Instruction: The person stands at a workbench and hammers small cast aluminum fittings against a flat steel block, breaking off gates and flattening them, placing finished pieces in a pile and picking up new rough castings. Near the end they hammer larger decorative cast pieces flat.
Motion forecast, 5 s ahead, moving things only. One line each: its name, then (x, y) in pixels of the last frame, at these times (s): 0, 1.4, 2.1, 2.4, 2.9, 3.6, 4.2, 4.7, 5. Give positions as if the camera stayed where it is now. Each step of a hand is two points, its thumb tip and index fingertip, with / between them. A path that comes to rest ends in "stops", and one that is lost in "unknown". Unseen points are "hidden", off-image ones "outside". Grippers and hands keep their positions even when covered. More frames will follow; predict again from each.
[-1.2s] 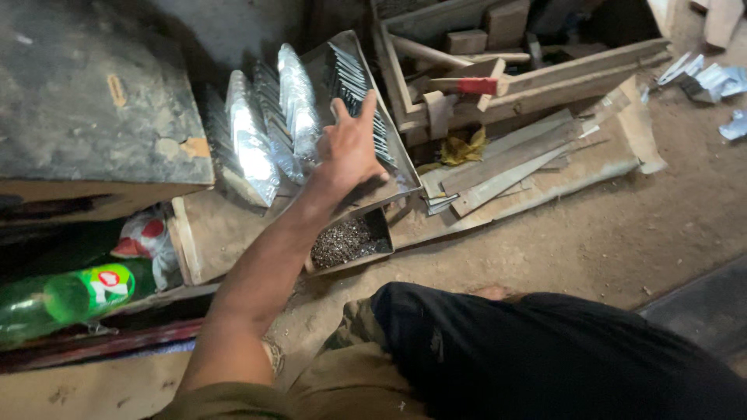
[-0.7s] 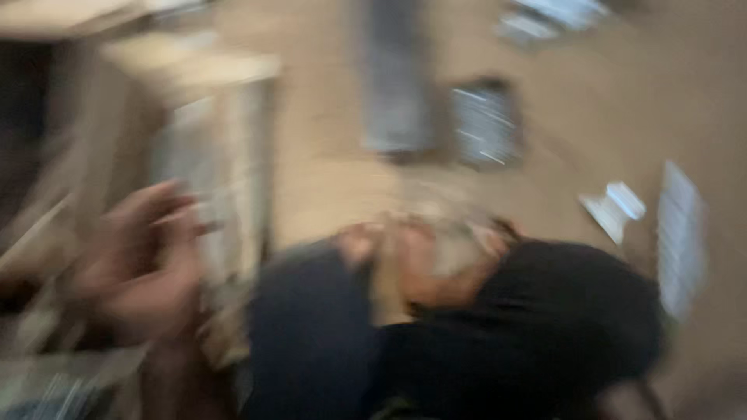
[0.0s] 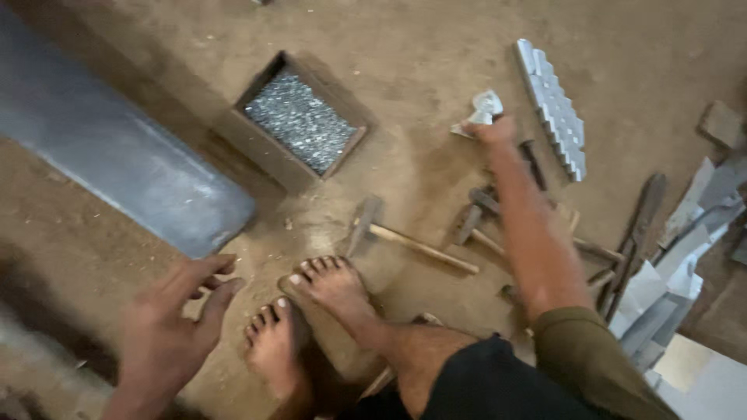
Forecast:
stack of decorative silver metal fittings: (480, 114) (219, 182) (233, 264) (232, 296) (144, 275) (87, 310) stops
single decorative silver fitting with spade-shaped tip: hidden hidden hidden hidden hidden (174, 235) (205, 190) (180, 200) (204, 202)
pinch of small metal rivets: hidden hidden hidden hidden hidden (363, 108) (362, 141) hidden hidden
left hand: (233, 287)/(228, 260) (300, 214)/(194, 163) (267, 285)/(231, 234) (259, 295)/(262, 278) (201, 279)/(134, 241) (204, 249)/(153, 217) (184, 192)/(179, 190) (162, 200)/(178, 202) (183, 196)/(196, 206)
right hand: (447, 111)/(474, 103) (246, 197)/(241, 167) (284, 268)/(268, 248) (286, 283)/(266, 255) (353, 150)/(328, 117) (356, 90)/(349, 90) (346, 122)/(339, 114) (267, 211)/(259, 200) (309, 201)/(305, 182)

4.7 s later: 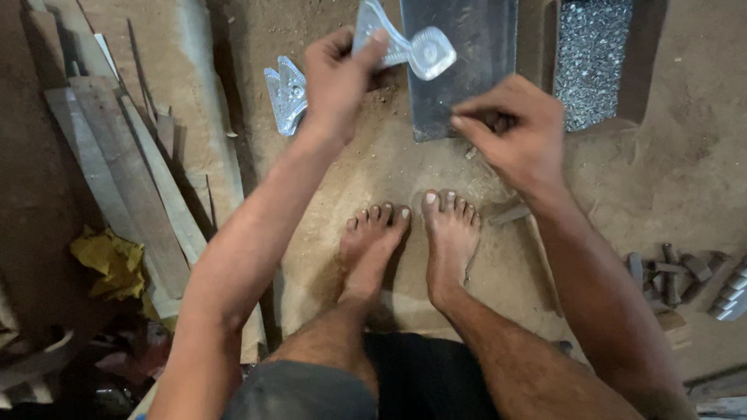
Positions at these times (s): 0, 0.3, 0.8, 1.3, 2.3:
single decorative silver fitting with spade-shaped tip: (399, 45) (417, 66) (420, 71) (425, 81) (425, 78)
steel hammer with wooden handle: (523, 219) (523, 219) (536, 224) (528, 144) (675, 255)
left hand: (387, 32)/(393, 45) (408, 44)/(404, 63) (403, 57)/(406, 68) (413, 63)/(402, 79) (414, 63)/(391, 86)
right hand: (460, 122)/(465, 107) (492, 141)/(507, 121) (534, 247)/(549, 239) (528, 207)/(538, 204) (522, 202)/(538, 214)

